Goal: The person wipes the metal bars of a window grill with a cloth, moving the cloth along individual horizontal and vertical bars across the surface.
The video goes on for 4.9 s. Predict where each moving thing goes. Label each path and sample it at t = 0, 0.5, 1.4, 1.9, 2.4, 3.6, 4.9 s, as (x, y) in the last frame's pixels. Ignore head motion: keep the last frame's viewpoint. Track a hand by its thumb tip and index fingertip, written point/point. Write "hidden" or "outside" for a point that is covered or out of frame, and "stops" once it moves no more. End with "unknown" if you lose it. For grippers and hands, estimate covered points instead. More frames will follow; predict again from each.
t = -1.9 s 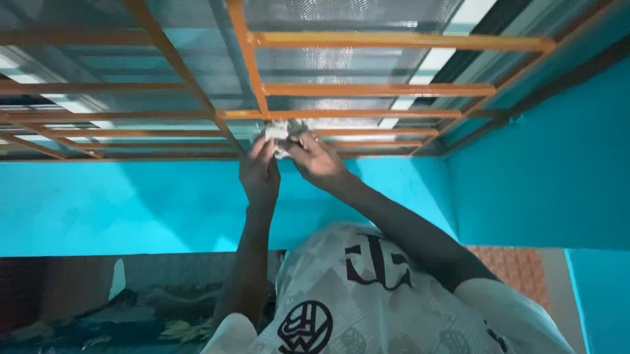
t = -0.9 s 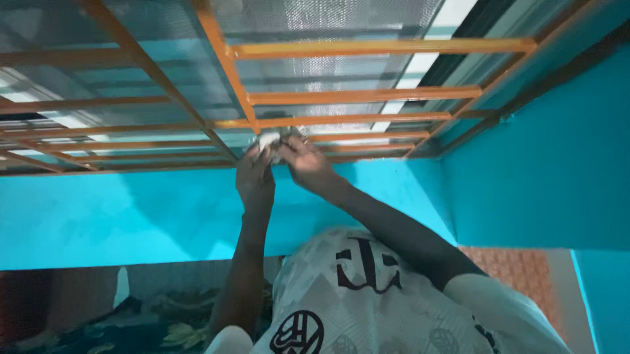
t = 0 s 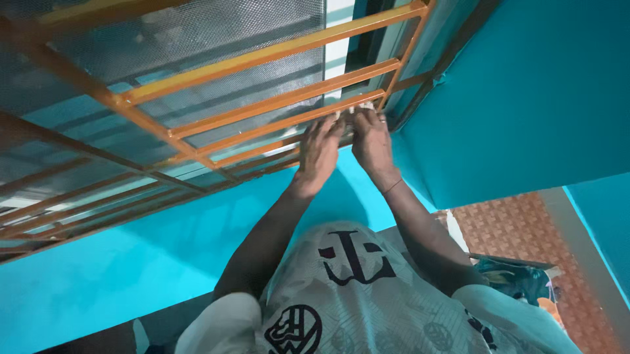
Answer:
off-white frayed cloth: (348, 116) (270, 147) (402, 110) (378, 117) (235, 150) (310, 143) (367, 124)
left hand: (331, 136)/(339, 119) (265, 156)/(263, 140) (380, 138)/(395, 116) (347, 150)/(361, 128) (232, 176)/(228, 159) (305, 159)/(307, 148) (352, 145)/(360, 128)
right hand: (356, 129)/(347, 117) (295, 151)/(269, 137) (404, 125)/(407, 116) (377, 139)/(369, 124) (247, 166)/(228, 156) (323, 151)/(310, 142) (377, 136)/(365, 121)

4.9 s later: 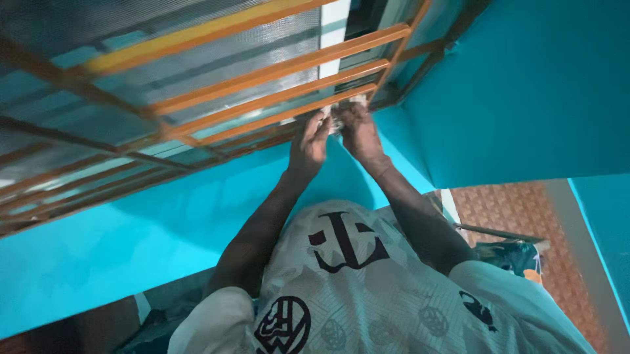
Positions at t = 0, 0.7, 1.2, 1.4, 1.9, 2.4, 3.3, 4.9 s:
off-white frayed cloth: (338, 115) (323, 131) (262, 132) (292, 125) (232, 148) (230, 147) (67, 125) hidden
left hand: (322, 137)/(330, 119) (307, 150)/(311, 136) (254, 146)/(255, 134) (280, 136)/(282, 122) (222, 163)/(222, 147) (227, 159)/(225, 152) (85, 160)/(59, 141) unknown
right hand: (348, 128)/(334, 112) (327, 147)/(318, 136) (277, 142)/(266, 128) (303, 132)/(294, 112) (251, 150)/(236, 138) (237, 148)/(222, 139) (106, 139)/(75, 135) unknown

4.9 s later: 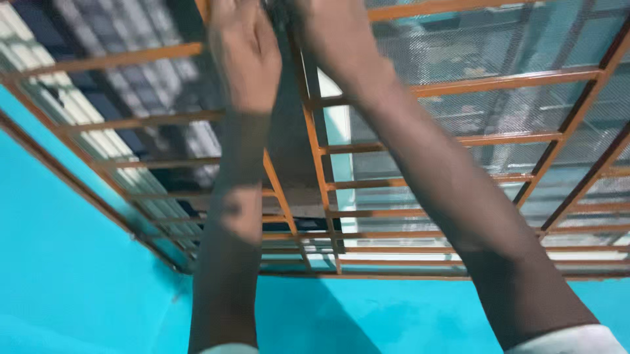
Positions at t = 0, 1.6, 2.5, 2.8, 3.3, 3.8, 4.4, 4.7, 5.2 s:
off-white frayed cloth: (279, 10) outside (464, 45) (366, 73) (340, 92) (432, 124) outside (615, 173) (457, 172)
left hand: (259, 17)/(261, 7) (586, 7)/outside (414, 86)/(420, 75) (327, 111)/(333, 108) (313, 141)/(314, 129) (411, 170)/(426, 155) (617, 146)/outside (586, 199)/(610, 189) (417, 203)/(438, 193)

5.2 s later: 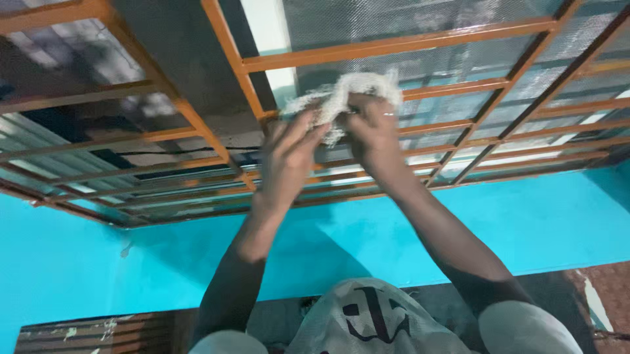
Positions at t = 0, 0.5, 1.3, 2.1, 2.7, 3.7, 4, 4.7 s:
off-white frayed cloth: (343, 98) (376, 86) (301, 104) (338, 125) (450, 128) (514, 122) (478, 148) (332, 166)
left hand: (311, 138)/(326, 125) (352, 127)/(367, 115) (279, 137)/(290, 121) (326, 161)/(329, 155) (424, 154)/(434, 147) (479, 152)/(494, 142) (464, 167)/(477, 157) (316, 197)/(326, 188)
right hand: (347, 128)/(340, 118) (385, 116)/(378, 109) (311, 124)/(301, 118) (340, 153)/(332, 145) (450, 148)/(446, 140) (507, 149)/(507, 139) (486, 160)/(487, 149) (331, 197)/(335, 184)

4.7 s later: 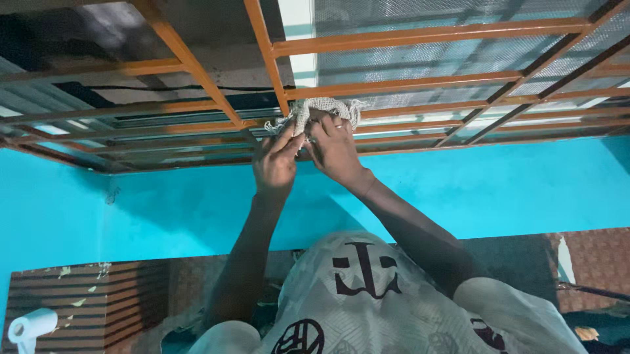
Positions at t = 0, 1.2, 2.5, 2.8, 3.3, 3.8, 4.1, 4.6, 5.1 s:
off-white frayed cloth: (312, 112) (240, 103) (389, 133) (317, 145) (352, 156) (339, 152) (437, 147) (536, 115) (419, 166)
left hand: (293, 144)/(304, 135) (238, 134)/(242, 122) (369, 153)/(381, 144) (302, 168)/(312, 156) (330, 180)/(344, 169) (327, 171)/(334, 164) (417, 166)/(426, 160) (507, 144)/(533, 133) (405, 175)/(408, 165)
right hand: (310, 146)/(314, 132) (260, 131)/(246, 117) (391, 147)/(387, 138) (324, 160)/(317, 152) (356, 173)/(352, 167) (343, 170)/(339, 163) (434, 162)/(435, 155) (526, 133)/(547, 120) (410, 173)/(409, 162)

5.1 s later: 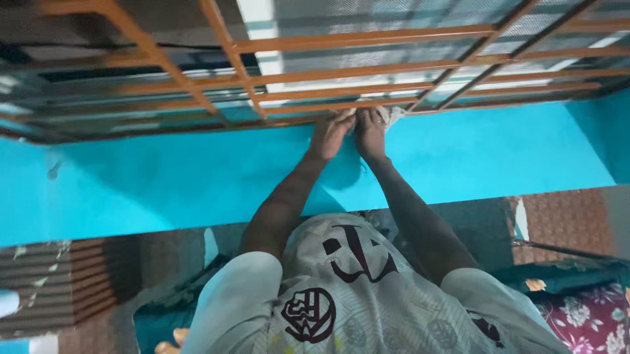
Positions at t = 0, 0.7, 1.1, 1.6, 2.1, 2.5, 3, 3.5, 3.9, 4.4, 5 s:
off-white frayed cloth: (366, 115) (323, 126) (260, 148) (147, 97) (112, 89) (112, 112) outside outside outside hidden hidden
left hand: (350, 124)/(353, 114) (305, 131)/(309, 121) (240, 156)/(245, 148) (140, 127)/(133, 104) (121, 117)/(105, 99) (109, 120)/(108, 108) outside unknown
right hand: (358, 124)/(358, 111) (322, 131)/(317, 116) (265, 153)/(254, 145) (176, 123)/(151, 110) (130, 103)/(127, 95) (115, 112)/(108, 106) outside unknown

